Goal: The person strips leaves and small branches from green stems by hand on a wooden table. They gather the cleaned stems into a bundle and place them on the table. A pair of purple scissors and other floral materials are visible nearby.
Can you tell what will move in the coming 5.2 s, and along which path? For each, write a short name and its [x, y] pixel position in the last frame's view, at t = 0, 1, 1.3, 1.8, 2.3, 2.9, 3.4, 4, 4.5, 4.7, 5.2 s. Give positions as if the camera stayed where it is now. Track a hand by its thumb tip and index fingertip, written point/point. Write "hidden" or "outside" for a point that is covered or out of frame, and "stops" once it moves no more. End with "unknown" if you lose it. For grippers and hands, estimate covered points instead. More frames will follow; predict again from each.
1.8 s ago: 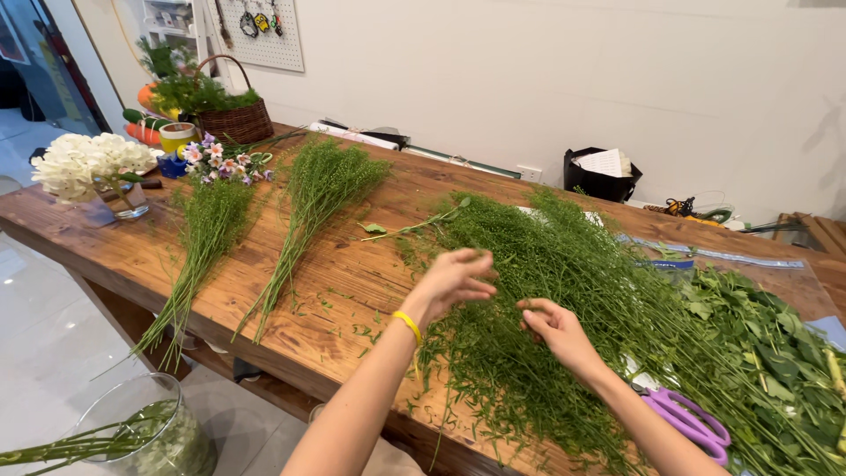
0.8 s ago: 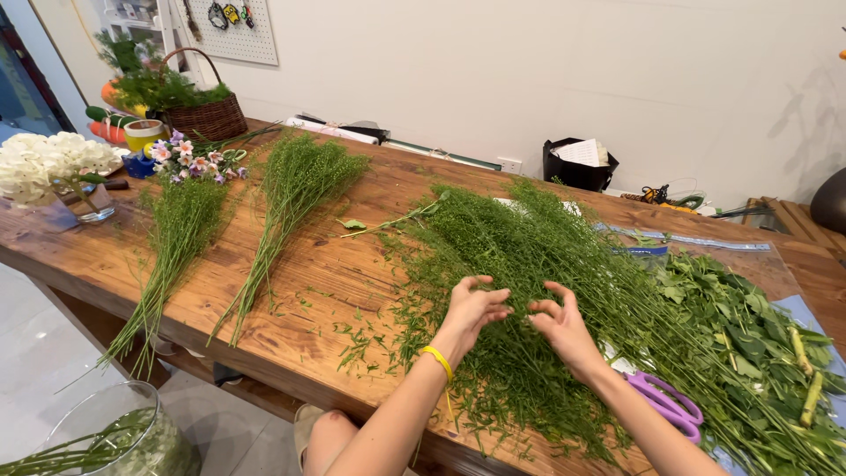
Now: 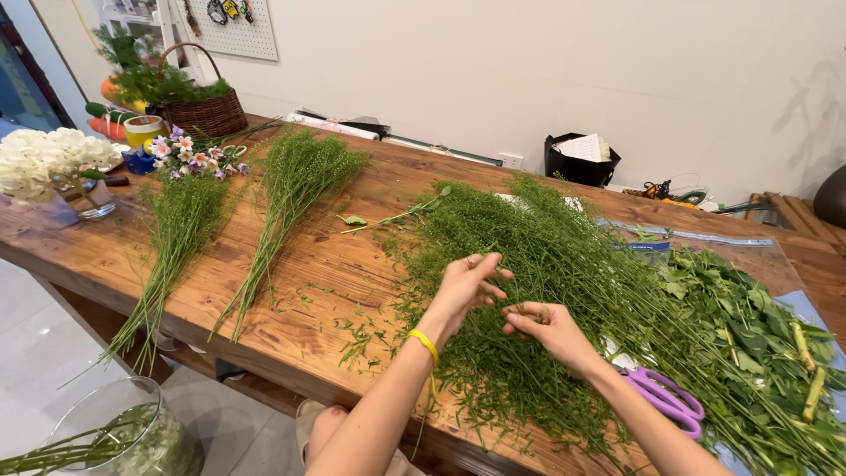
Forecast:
thin branching green stem: [486, 284] [461, 275] [484, 277] [470, 272] [513, 321] [484, 273] [493, 277] [457, 251] [444, 258] [450, 262] [488, 286]
left hand: [499, 254]/[500, 259] [457, 241]/[475, 252] [498, 264]/[502, 271] [477, 261]/[485, 272] [490, 317]/[493, 315] [492, 262]/[499, 266] [503, 265]/[503, 256] [476, 238]/[484, 238] [446, 246]/[456, 255] [447, 243]/[461, 253] [506, 283]/[507, 283]
right hand: [509, 318]/[502, 313] [498, 327]/[490, 328] [496, 292]/[488, 308] [506, 338]/[505, 349] [544, 349]/[538, 344] [530, 293]/[518, 286] [509, 298]/[499, 299] [478, 265]/[465, 270] [491, 306]/[479, 312] [505, 310]/[492, 320] [501, 307]/[497, 317]

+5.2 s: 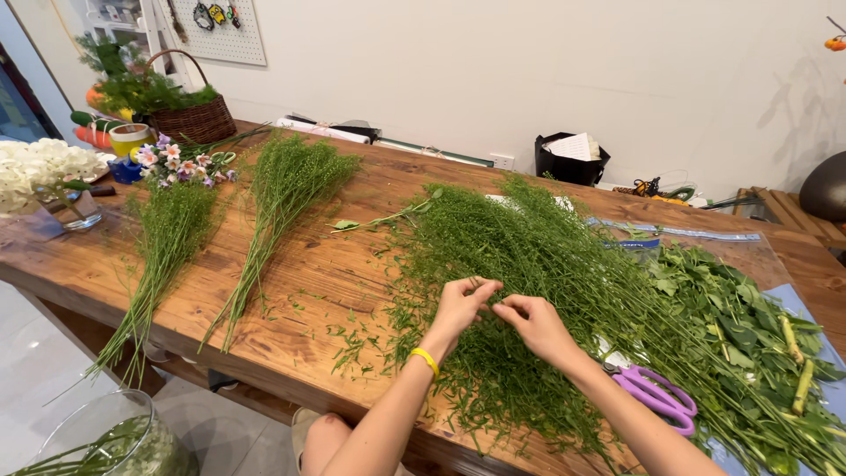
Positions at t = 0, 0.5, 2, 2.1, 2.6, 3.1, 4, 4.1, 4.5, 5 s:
thin branching green stem: [481, 288] [476, 297] [488, 308] [490, 301] [522, 301] [481, 261] [471, 252] [472, 257] [478, 272] [461, 262]
left hand: [499, 285]/[500, 285] [480, 284]/[489, 293] [498, 300]/[502, 305] [502, 284]/[508, 293] [512, 291]/[509, 291] [497, 273]/[498, 262] [488, 239]/[488, 248] [484, 246]/[483, 254] [480, 267]/[481, 258] [462, 263]/[461, 243]
right hand: [494, 310]/[490, 319] [517, 349]/[515, 335] [517, 359]/[519, 366] [530, 349]/[531, 366] [554, 318]/[542, 310] [541, 294]/[535, 287] [478, 256]/[466, 255] [480, 271]/[469, 272] [511, 332]/[502, 336] [482, 283]/[474, 276]

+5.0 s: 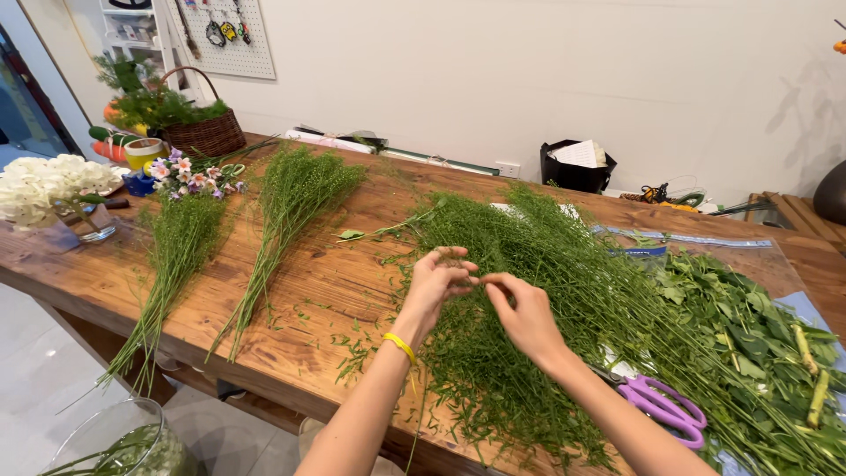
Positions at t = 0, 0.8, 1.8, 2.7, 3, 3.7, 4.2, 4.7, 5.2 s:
thin branching green stem: [465, 271] [450, 258] [468, 275] [453, 264] [448, 262] [477, 297] [463, 285] [488, 277] [511, 159]
left hand: [467, 271]/[465, 252] [458, 248]/[468, 257] [483, 251]/[470, 261] [459, 249]/[472, 262] [447, 245]/[461, 258] [485, 312]/[478, 274] [461, 281]/[468, 299] [491, 269]/[499, 278] [453, 134]/[459, 129]
right hand: [486, 292]/[478, 284] [460, 271]/[455, 279] [489, 329]/[487, 325] [481, 316]/[477, 319] [499, 322]/[494, 323] [496, 360]/[498, 335] [516, 333]/[525, 316] [530, 349]/[524, 316] [588, 268]/[571, 285]

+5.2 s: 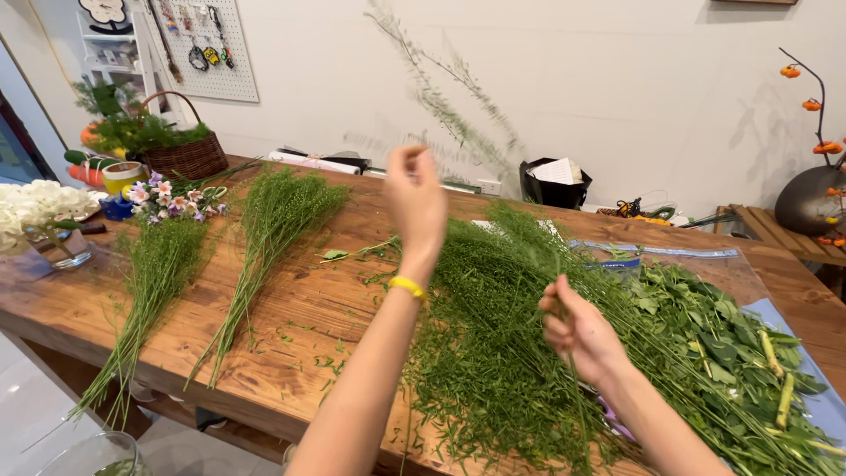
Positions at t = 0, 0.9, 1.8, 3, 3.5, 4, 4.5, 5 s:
thin branching green stem: [482, 178] [439, 215] [461, 235] [434, 237] [436, 243] [432, 227] [416, 205] [494, 190]
left hand: [426, 156]/[432, 150] [424, 225]/[436, 234] [426, 243]/[434, 251] [410, 242]/[467, 254] [439, 237]/[449, 246] [436, 221]/[448, 231] [423, 202]/[429, 208] [461, 212]/[456, 215]
right hand: [559, 280]/[544, 296] [508, 302]/[489, 299] [488, 312]/[477, 316] [470, 305]/[458, 317] [484, 319]/[480, 349] [483, 299]/[481, 284] [503, 301]/[491, 287] [555, 257]/[545, 248]

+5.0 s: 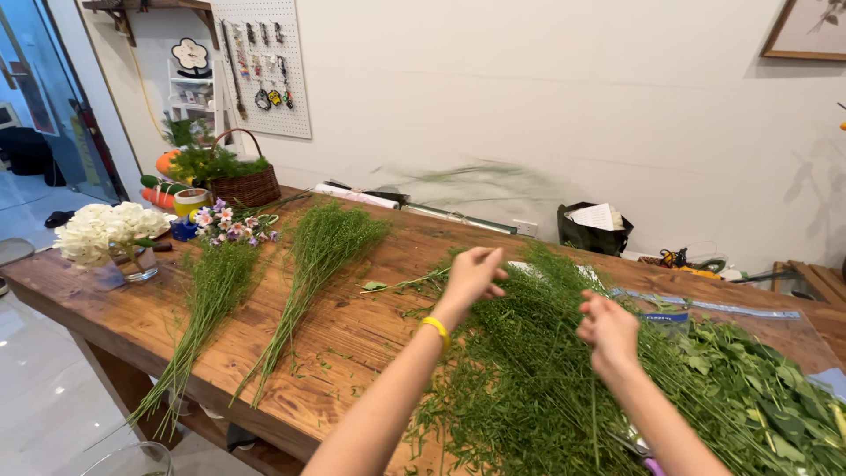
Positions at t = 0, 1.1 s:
thin branching green stem: [535, 231] [470, 249]
left hand: [502, 251]/[497, 254] [473, 244]/[472, 255]
right hand: [596, 301]/[585, 291] [549, 319]/[535, 317]

